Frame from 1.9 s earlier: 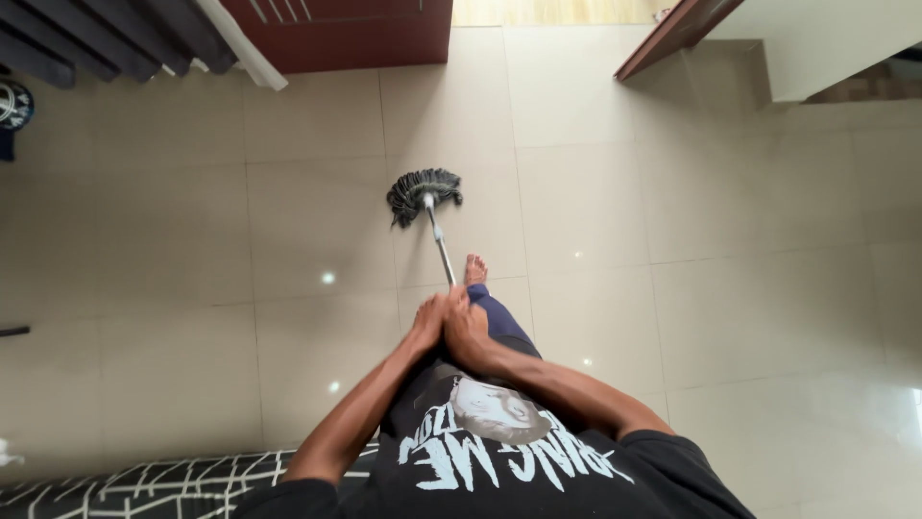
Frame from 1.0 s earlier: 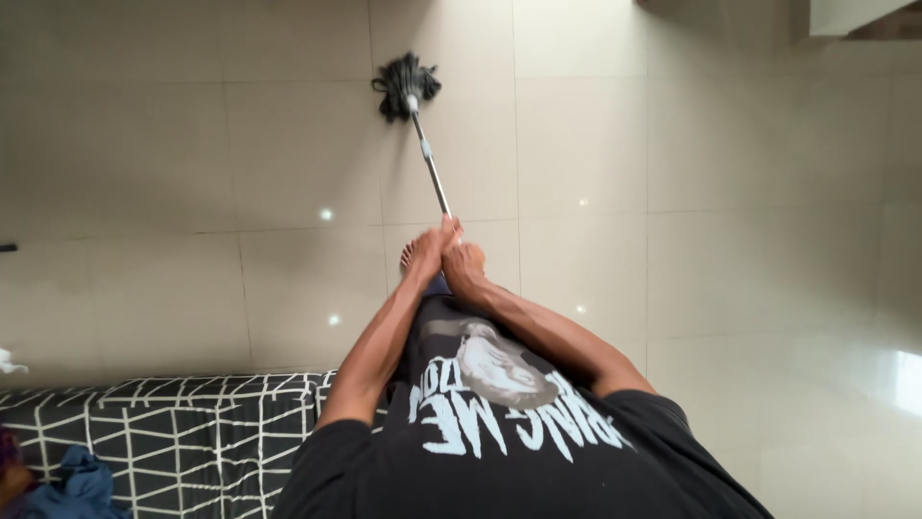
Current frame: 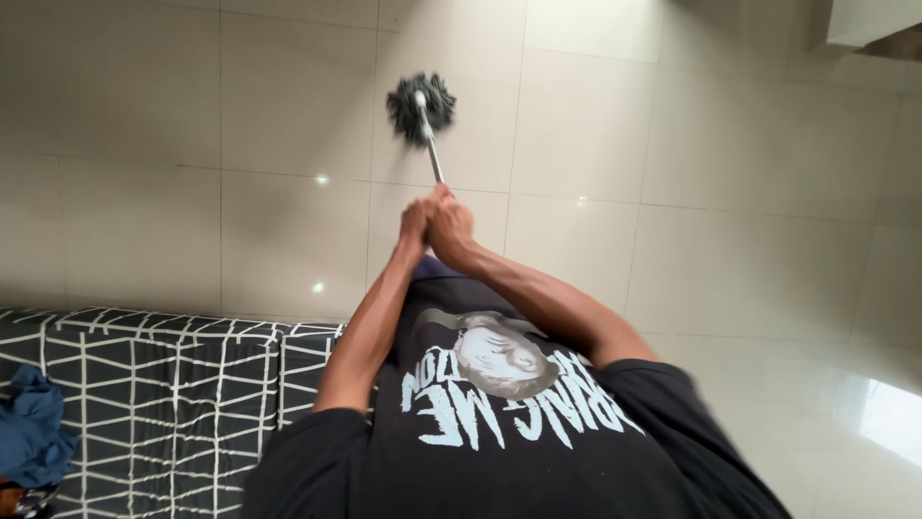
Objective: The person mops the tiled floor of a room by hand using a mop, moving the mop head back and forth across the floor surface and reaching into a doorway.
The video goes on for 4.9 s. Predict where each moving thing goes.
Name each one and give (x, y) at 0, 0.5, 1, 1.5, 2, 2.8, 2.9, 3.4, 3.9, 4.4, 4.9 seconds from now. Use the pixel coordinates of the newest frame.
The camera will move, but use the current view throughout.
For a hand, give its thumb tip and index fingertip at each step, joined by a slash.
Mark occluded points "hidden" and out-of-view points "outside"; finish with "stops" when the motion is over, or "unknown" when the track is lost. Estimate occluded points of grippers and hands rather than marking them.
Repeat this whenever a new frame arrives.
grey string mop with metal handle: (426, 130) (421, 194) (417, 255) (415, 258) (420, 248) (438, 339) (439, 341) (430, 365) (409, 342) (412, 335) (429, 331)
left hand: (452, 204)/(449, 208) (447, 268)/(445, 262) (449, 338)/(443, 335) (444, 344)/(440, 339) (445, 339)/(451, 336) (473, 415)/(470, 409) (472, 414)/(469, 408) (467, 439)/(466, 433) (434, 417)/(440, 418) (444, 414)/(442, 404) (462, 415)/(458, 406)
right hand: (442, 231)/(449, 211) (437, 287)/(440, 258) (439, 358)/(441, 344) (434, 360)/(435, 339) (441, 352)/(443, 326) (464, 418)/(465, 392) (464, 414)/(464, 390) (460, 434)/(460, 416) (438, 435)/(440, 418) (435, 423)/(438, 402) (455, 414)/(456, 390)

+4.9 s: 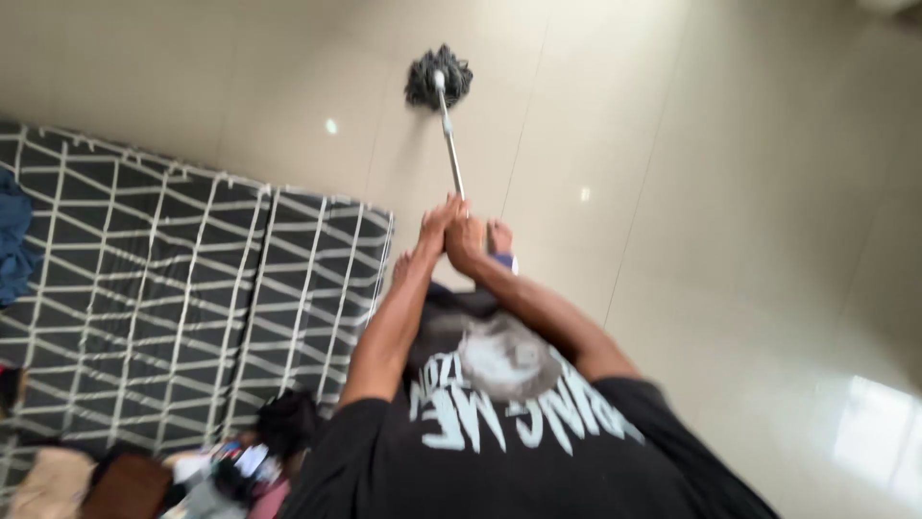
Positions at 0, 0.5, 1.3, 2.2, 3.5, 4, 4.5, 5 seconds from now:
grey string mop with metal handle: (445, 115) (471, 152) (477, 143) (555, 213) (628, 173) (604, 167) (589, 136) (568, 95)
left hand: (467, 211)/(464, 202) (528, 213)/(525, 213) (540, 222)/(533, 223) (626, 251)/(615, 248) (664, 214)/(651, 203) (643, 199)/(631, 190) (637, 181)/(626, 170) (600, 163)/(591, 147)
right hand: (456, 233)/(461, 210) (522, 237)/(520, 233) (538, 253)/(535, 242) (615, 279)/(613, 274) (693, 240)/(700, 234) (680, 229)/(686, 219) (667, 209)/(678, 204) (629, 183)/(639, 185)

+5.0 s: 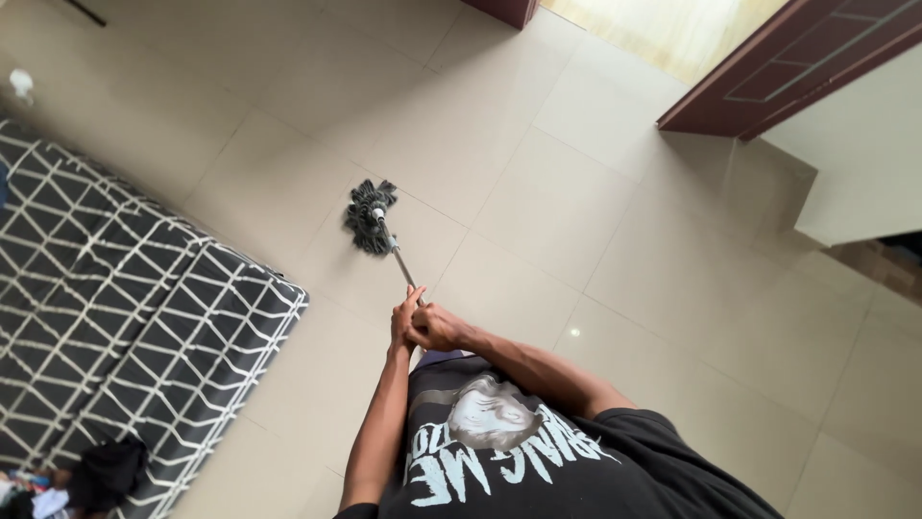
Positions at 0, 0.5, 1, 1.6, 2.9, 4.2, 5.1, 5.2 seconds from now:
grey string mop with metal handle: (389, 235) (396, 207) (418, 180) (515, 58) outside (647, 77) (584, 85) (591, 64)
left hand: (424, 302)/(423, 286) (406, 284)/(411, 266) (454, 226)/(452, 219) (512, 157)/(518, 152) (573, 50)/(578, 56) (595, 135)/(607, 128) (513, 156)/(518, 161) (507, 159)/(511, 164)
right hand: (409, 330)/(424, 335) (408, 299)/(404, 286) (457, 254)/(461, 261) (519, 174)/(523, 169) (595, 47)/(603, 37) (632, 139)/(640, 133) (551, 151)/(555, 151) (554, 144)/(565, 135)

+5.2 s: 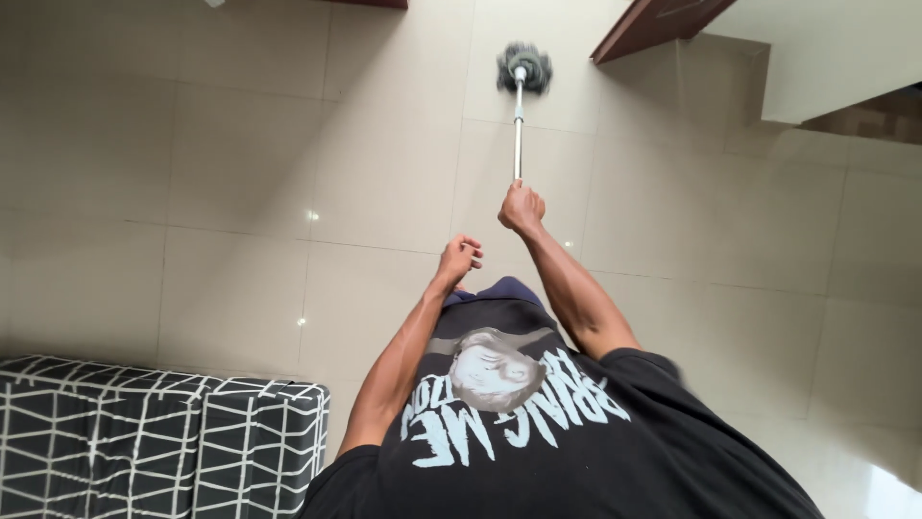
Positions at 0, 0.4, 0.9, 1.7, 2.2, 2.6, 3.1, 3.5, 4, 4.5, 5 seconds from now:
grey string mop with metal handle: (519, 107) (471, 186) (485, 158) (532, 171) (513, 118) (488, 164) (452, 135) (441, 166) (485, 176) (482, 188) (479, 218)
left hand: (472, 250)/(478, 249) (477, 248)/(482, 247) (485, 247)/(490, 240) (557, 246)/(561, 237) (546, 248)/(553, 239) (493, 233)/(502, 228) (454, 232)/(464, 229) (452, 250)/(459, 242) (488, 255)/(496, 252) (536, 292)/(533, 263) (534, 296)/(534, 284)
right hand: (512, 208)/(519, 191) (491, 285)/(496, 267) (518, 263)/(517, 240) (582, 270)/(578, 247) (575, 226)/(562, 188) (543, 261)/(529, 231) (506, 241)/(501, 217) (465, 252)/(466, 243) (572, 285)/(569, 295) (546, 274)/(547, 265) (530, 307)/(528, 296)

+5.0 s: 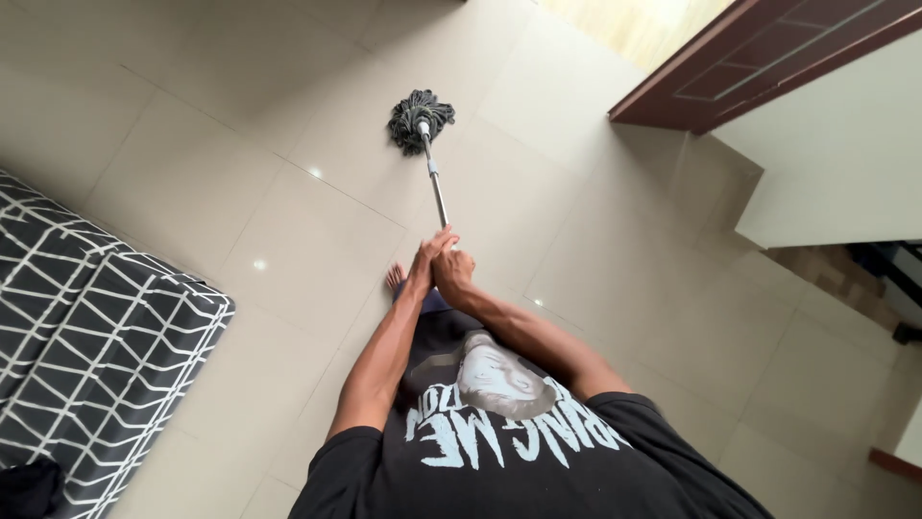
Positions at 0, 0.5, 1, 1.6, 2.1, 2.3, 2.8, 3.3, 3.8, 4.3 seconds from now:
grey string mop with metal handle: (431, 159) (421, 195) (404, 251) (397, 273) (406, 263) (408, 269) (408, 274) (393, 242) (368, 246) (345, 287)
left hand: (452, 251)/(456, 239) (449, 269)/(451, 267) (423, 328)/(424, 323) (418, 357)/(420, 348) (436, 344)/(437, 340) (432, 347)/(434, 340) (437, 352)/(438, 346) (428, 324)/(430, 318) (405, 328)/(403, 321) (363, 362)/(363, 356)
right hand: (448, 268)/(451, 258) (441, 284)/(442, 267) (419, 333)/(425, 314) (413, 365)/(419, 353) (429, 356)/(432, 344) (425, 354)/(427, 341) (430, 363)/(433, 343) (427, 339)/(425, 319) (400, 333)/(403, 315) (353, 382)/(356, 358)

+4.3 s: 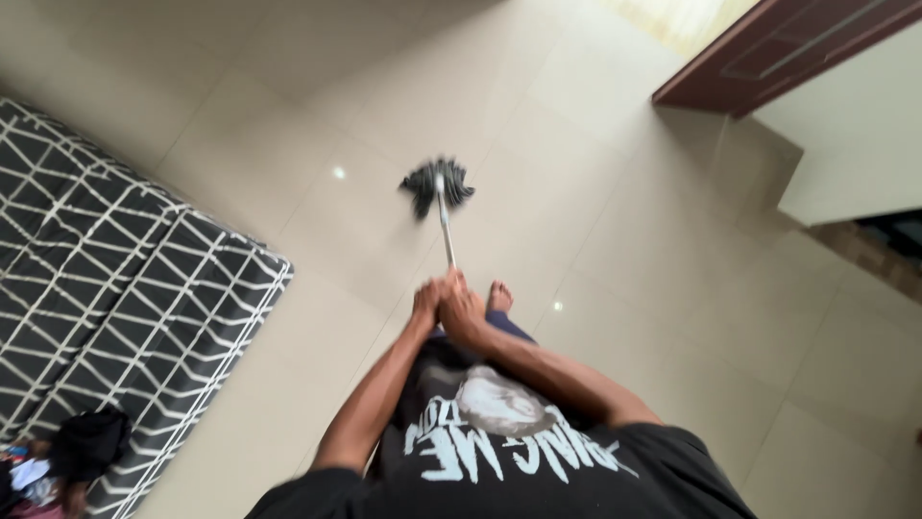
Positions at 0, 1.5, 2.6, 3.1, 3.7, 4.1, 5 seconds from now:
grey string mop with metal handle: (444, 211) (427, 255) (427, 295) (433, 316) (425, 332) (416, 369) (360, 375)
left hand: (460, 281)/(456, 278) (465, 329)/(464, 316) (480, 360)/(475, 350) (476, 374)/(473, 357) (462, 394)/(457, 378) (454, 430)/(454, 413) (409, 435)/(405, 418)
right hand: (445, 303)/(449, 280) (461, 352)/(461, 340) (475, 381)/(474, 367) (476, 390)/(476, 384) (461, 412)/(461, 404) (456, 448)/(457, 428) (414, 458)/(415, 453)

